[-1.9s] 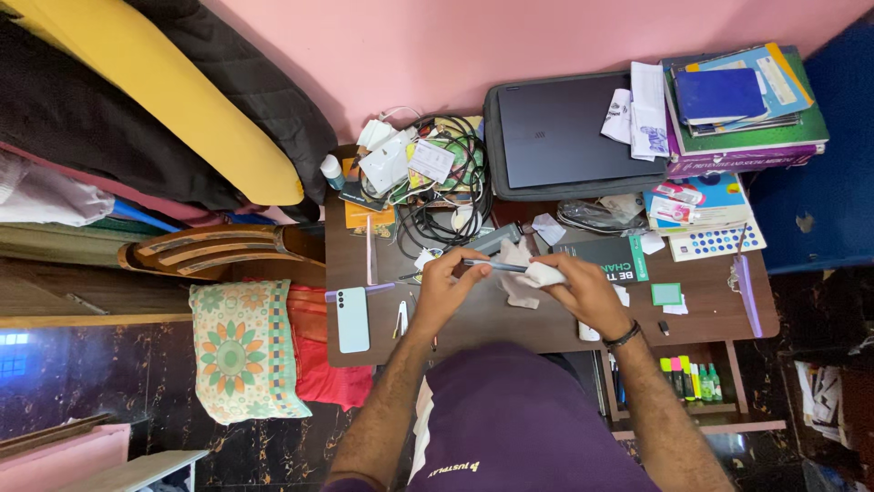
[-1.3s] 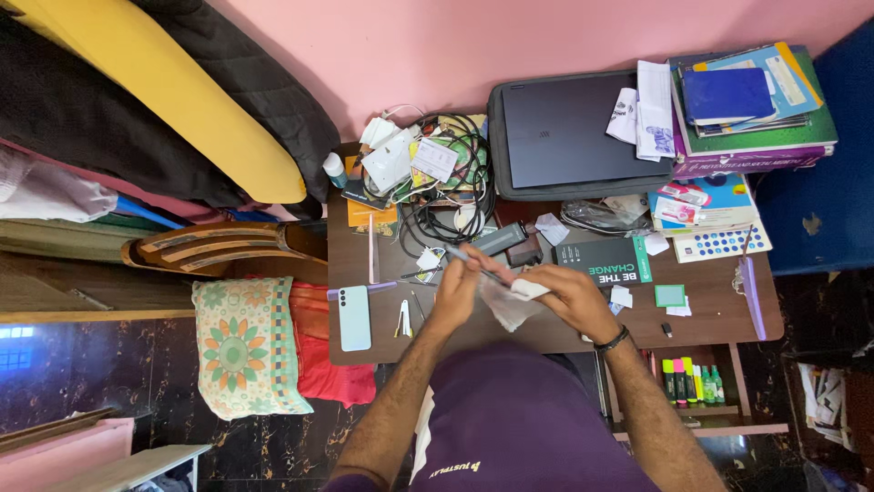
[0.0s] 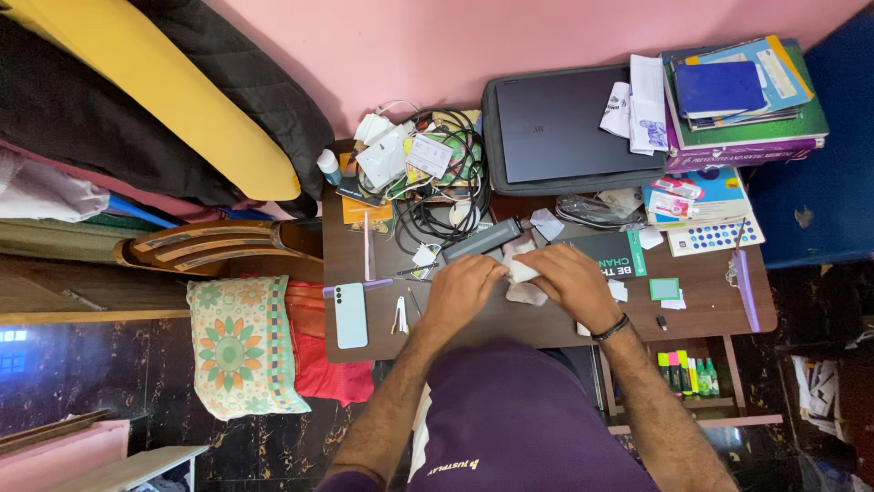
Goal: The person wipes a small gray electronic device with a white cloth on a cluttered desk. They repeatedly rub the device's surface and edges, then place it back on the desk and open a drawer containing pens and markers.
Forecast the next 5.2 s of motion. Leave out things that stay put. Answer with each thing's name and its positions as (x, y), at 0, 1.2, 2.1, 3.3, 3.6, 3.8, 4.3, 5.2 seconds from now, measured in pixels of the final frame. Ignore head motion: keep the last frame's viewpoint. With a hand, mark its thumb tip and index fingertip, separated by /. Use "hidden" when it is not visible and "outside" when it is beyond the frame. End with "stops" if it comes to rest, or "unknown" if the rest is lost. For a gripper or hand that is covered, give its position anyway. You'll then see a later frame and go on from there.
left hand: (506, 271)/(495, 270) (487, 264)/(476, 272) (480, 273)/(464, 263) (481, 266)/(474, 265) (493, 270)/(484, 271) (492, 273)/(480, 269) (467, 262)/(460, 264) (468, 262)/(459, 265)
right hand: (529, 279)/(521, 256) (532, 271)/(524, 248) (517, 273)/(508, 249) (521, 269)/(513, 246) (512, 276)/(500, 254) (511, 274)/(500, 255) (529, 266)/(520, 243) (535, 259)/(527, 240)

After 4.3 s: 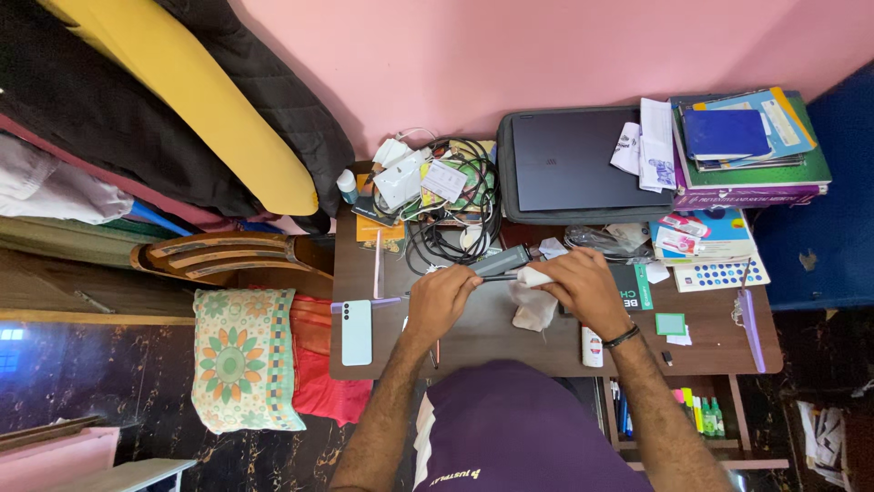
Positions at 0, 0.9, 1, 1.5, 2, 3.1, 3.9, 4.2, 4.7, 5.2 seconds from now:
dark blue pen: (497, 277) (500, 275) (502, 276) (497, 280) (493, 284) (496, 280) (493, 288) (493, 285) (461, 269) (506, 285)
white cloth: (534, 292) (538, 289) (538, 291) (520, 299) (521, 302) (535, 291) (520, 296) (518, 307) (536, 272) (530, 267)
left hand: (480, 279)/(473, 281) (481, 279)/(472, 282) (483, 278)/(475, 277) (504, 286)/(490, 288) (492, 289)/(486, 280) (479, 284)/(469, 283) (502, 294)/(494, 285) (488, 288)/(474, 290) (445, 270)/(434, 280) (498, 283)/(488, 282)
right hand: (540, 287)/(532, 264) (546, 281)/(540, 261) (545, 282)/(539, 262) (523, 292)/(516, 271) (521, 294)/(516, 272) (543, 288)/(535, 267) (520, 295)/(512, 277) (519, 297)/(516, 276) (554, 277)/(554, 246) (525, 293)/(529, 239)

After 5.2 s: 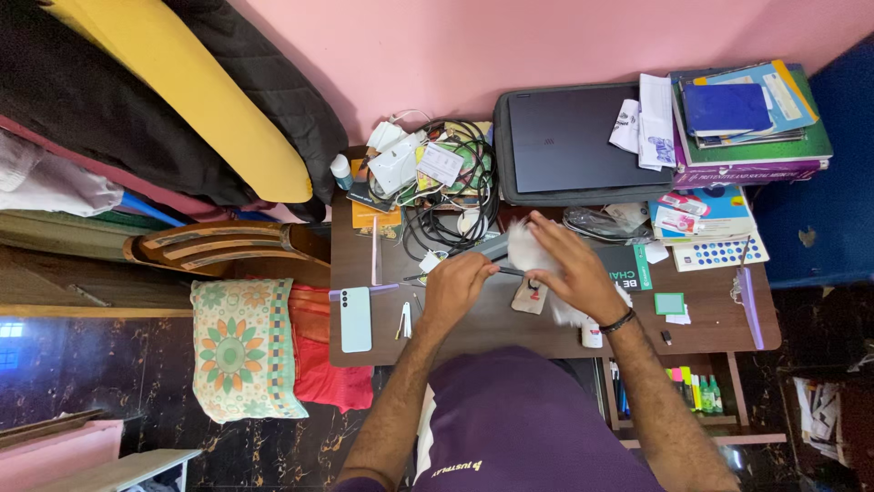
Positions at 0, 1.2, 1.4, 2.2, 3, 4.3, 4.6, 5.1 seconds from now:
dark blue pen: (505, 271) (497, 269) (497, 264) (499, 254) (504, 265) hidden hidden (490, 271)
white cloth: (530, 251) (524, 312) (528, 287) (534, 276) (531, 268) (526, 289) stops
left hand: (498, 268)/(487, 268) (475, 266)/(469, 269) (470, 260)/(466, 263) (480, 251)/(479, 251) (494, 268)/(485, 269) (506, 272)/(495, 274) (505, 276)/(493, 274) (487, 276)/(476, 273)
right hand: (524, 278)/(528, 224) (527, 299)/(518, 286) (560, 285)/(541, 271) (565, 272)/(539, 253) (536, 272)/(527, 253) (521, 281)/(512, 260) stops

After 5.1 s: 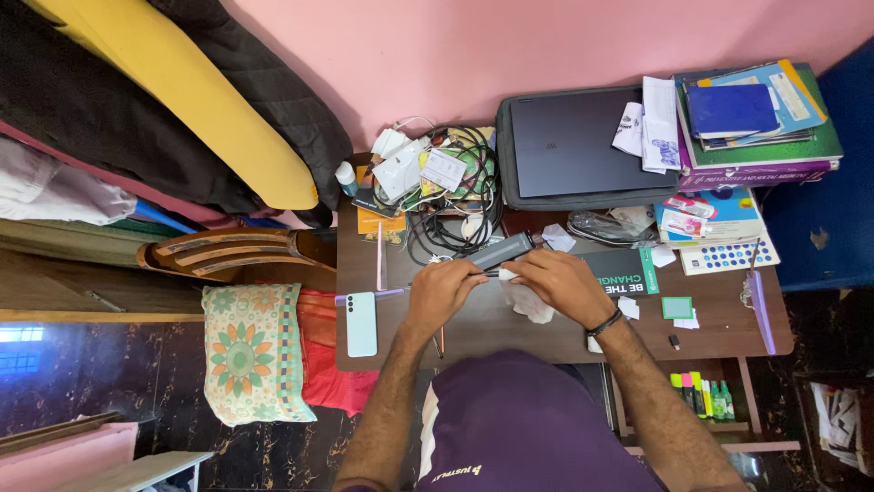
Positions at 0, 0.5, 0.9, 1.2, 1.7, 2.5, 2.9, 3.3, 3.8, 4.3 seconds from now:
white cloth: (526, 295) (539, 286) (541, 286) (536, 286) (522, 289) (526, 288) (538, 286) (541, 286) (537, 286) (524, 292)
left hand: (486, 278)/(476, 275) (471, 269)/(462, 275) (472, 271)/(462, 264) (484, 273)/(475, 277) (510, 280)/(498, 272) (487, 275)/(478, 269) (481, 272)/(473, 271) (477, 269)/(473, 272) (488, 274)/(480, 267) (508, 279)/(494, 279)
right hand: (522, 284)/(506, 263) (539, 275)/(528, 257) (542, 277)/(531, 256) (536, 279)/(524, 259) (527, 283)/(513, 262) (529, 281)/(520, 262) (543, 276)/(531, 256) (548, 275)/(538, 257) (543, 277)/(531, 258) (529, 285)/(517, 265)

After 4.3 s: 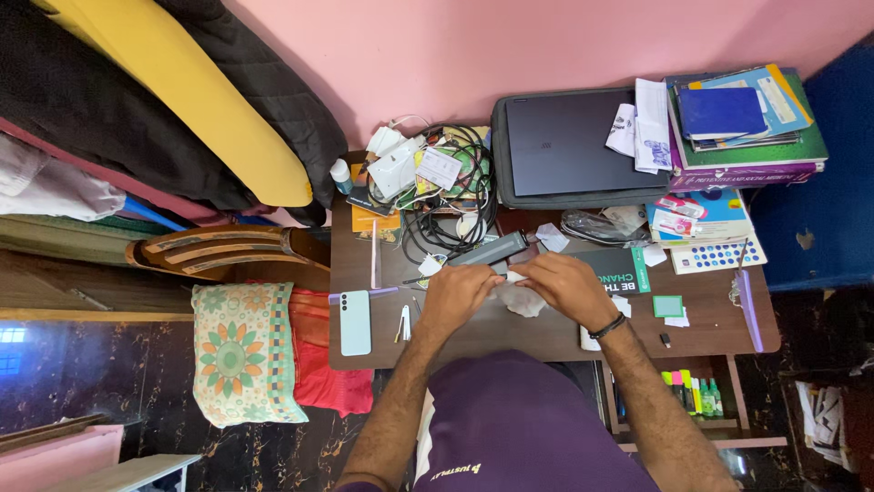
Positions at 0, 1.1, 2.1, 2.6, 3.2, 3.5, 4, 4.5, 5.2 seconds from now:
white cloth: (519, 292) (508, 298) (530, 287) (531, 287) (521, 289) (518, 287) (512, 293) (514, 290) (536, 288)
left hand: (504, 279)/(489, 280) (493, 283)/(494, 284) (474, 274)/(469, 269) (481, 270)/(476, 273) (492, 274)/(489, 269) (486, 272)/(481, 272) (496, 277)/(489, 274) (493, 280)/(486, 274) (468, 268)/(463, 267)

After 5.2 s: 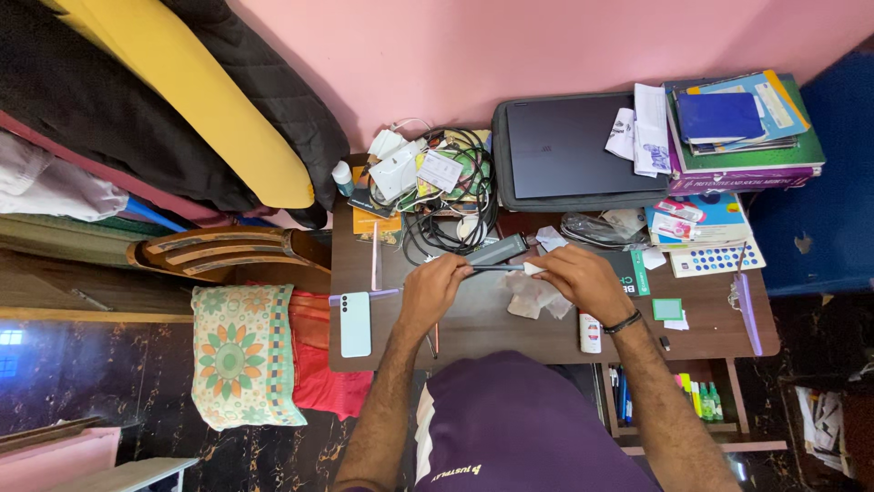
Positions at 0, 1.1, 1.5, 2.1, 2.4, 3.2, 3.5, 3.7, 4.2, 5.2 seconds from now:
white cloth: (537, 288) (508, 284) (527, 308) (536, 295) (537, 293) (519, 289) (510, 304) (512, 296) (528, 290) (540, 285)
left hand: (470, 269)/(464, 267) (498, 292)/(486, 288) (481, 279)/(470, 279) (475, 273)/(470, 274) (487, 275)/(479, 281) (498, 279)/(492, 273) (496, 284)/(491, 284) (496, 284)/(493, 280) (479, 275)/(473, 274) (482, 271)/(477, 281)
right hand: (538, 278)/(529, 259) (510, 294)/(499, 277) (527, 289)/(520, 270) (544, 281)/(536, 264) (540, 285)/(531, 266) (523, 284)/(512, 263) (508, 293)/(500, 274) (515, 291)/(506, 271) (535, 282)/(525, 263) (545, 275)/(536, 256)

